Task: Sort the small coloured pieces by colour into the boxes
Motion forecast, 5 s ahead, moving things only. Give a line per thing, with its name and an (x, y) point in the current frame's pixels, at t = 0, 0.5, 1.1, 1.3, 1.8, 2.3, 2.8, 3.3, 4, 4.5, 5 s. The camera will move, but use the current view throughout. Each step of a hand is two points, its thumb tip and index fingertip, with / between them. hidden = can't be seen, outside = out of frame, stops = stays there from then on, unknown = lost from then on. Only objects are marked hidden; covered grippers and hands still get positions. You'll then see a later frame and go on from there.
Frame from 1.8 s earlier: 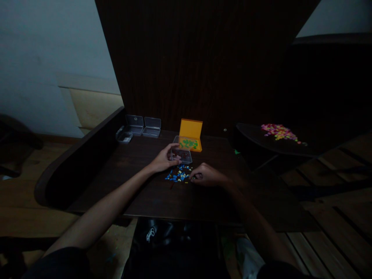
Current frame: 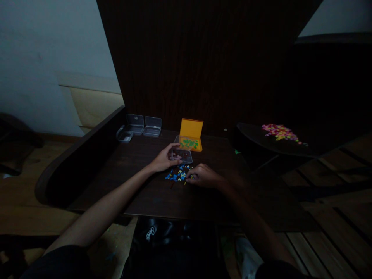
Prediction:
right hand: (188, 181)/(186, 181) (190, 180)/(187, 181) (192, 165)/(190, 164) (192, 161)/(190, 160) (193, 160)/(190, 159) (193, 165)/(190, 163) (183, 166)/(187, 157) (183, 168)/(185, 158) (184, 166)/(184, 158) (184, 166)/(185, 154) (183, 167)/(186, 152)

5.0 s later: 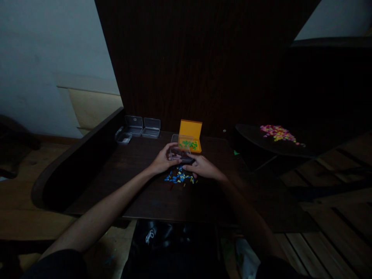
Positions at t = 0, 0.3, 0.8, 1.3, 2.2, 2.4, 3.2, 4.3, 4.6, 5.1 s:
right hand: (183, 168)/(185, 153) (182, 167)/(184, 152) (183, 167)/(185, 153) (184, 167)/(185, 153) (183, 171)/(182, 167) (182, 186)/(180, 183) (183, 172)/(182, 174) (185, 158)/(179, 160) (185, 160)/(178, 160) (177, 180)/(172, 179)

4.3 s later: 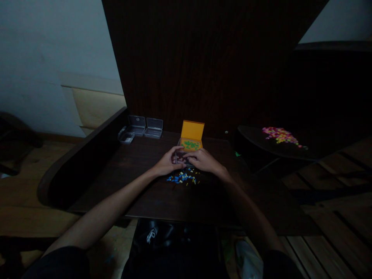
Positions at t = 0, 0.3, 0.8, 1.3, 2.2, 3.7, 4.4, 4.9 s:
right hand: (188, 159)/(181, 160) (187, 161)/(180, 161) (180, 180)/(174, 179) (176, 189)/(174, 190) (176, 188)/(174, 186) (181, 189)/(180, 189) (177, 191)/(175, 186) (179, 192)/(174, 186)

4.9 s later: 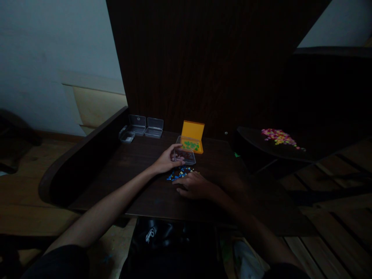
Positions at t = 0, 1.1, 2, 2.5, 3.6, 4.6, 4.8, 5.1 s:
clear plastic hinged box: (184, 153) (184, 154) (184, 154) (184, 154) (185, 154) (188, 160) stops
left hand: (185, 164)/(183, 147) (185, 164)/(183, 147) (186, 164)/(183, 147) (185, 164)/(184, 147) (186, 165)/(184, 148) (188, 173)/(189, 153) stops
right hand: (179, 191)/(174, 185) (180, 189)/(181, 188) (179, 195)/(180, 188) (181, 195)/(181, 188) (188, 177)/(188, 172) (186, 167)/(182, 164) stops

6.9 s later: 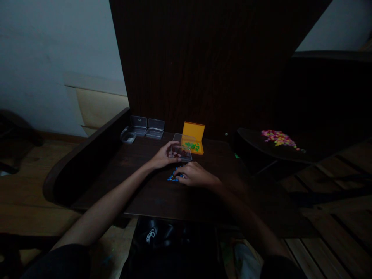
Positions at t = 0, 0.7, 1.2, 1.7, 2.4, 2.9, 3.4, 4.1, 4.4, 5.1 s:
right hand: (178, 178)/(175, 177) (176, 181)/(174, 179) (181, 170)/(180, 170) (192, 157)/(190, 159) (195, 168)/(192, 167) (193, 168)/(191, 167) (195, 167)/(192, 167) (194, 165)/(192, 167) (190, 161)/(189, 162) (191, 158)/(190, 159)

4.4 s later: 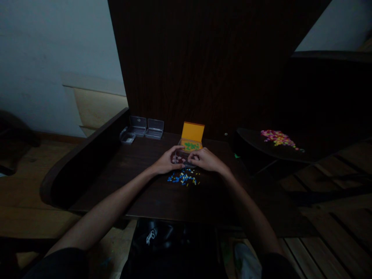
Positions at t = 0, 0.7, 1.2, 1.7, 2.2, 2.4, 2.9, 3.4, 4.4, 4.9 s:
clear plastic hinged box: (185, 156) (183, 153) (179, 149) (179, 149) (179, 148) (181, 150) (184, 154) (184, 153) (178, 148) (180, 150)
left hand: (185, 168)/(185, 149) (183, 165)/(182, 147) (180, 160)/(177, 143) (180, 160)/(177, 143) (180, 160)/(178, 143) (181, 161)/(179, 144) (186, 166)/(184, 147) (184, 164)/(183, 147) (180, 159)/(177, 143) (181, 161)/(179, 144)
right hand: (190, 161)/(188, 163) (191, 158)/(190, 159) (190, 168)/(187, 169) (191, 168)/(189, 169) (193, 167)/(191, 167) (194, 162)/(194, 162) (189, 160)/(187, 162) (193, 155)/(191, 157) (181, 171)/(178, 171) (189, 159)/(187, 160)

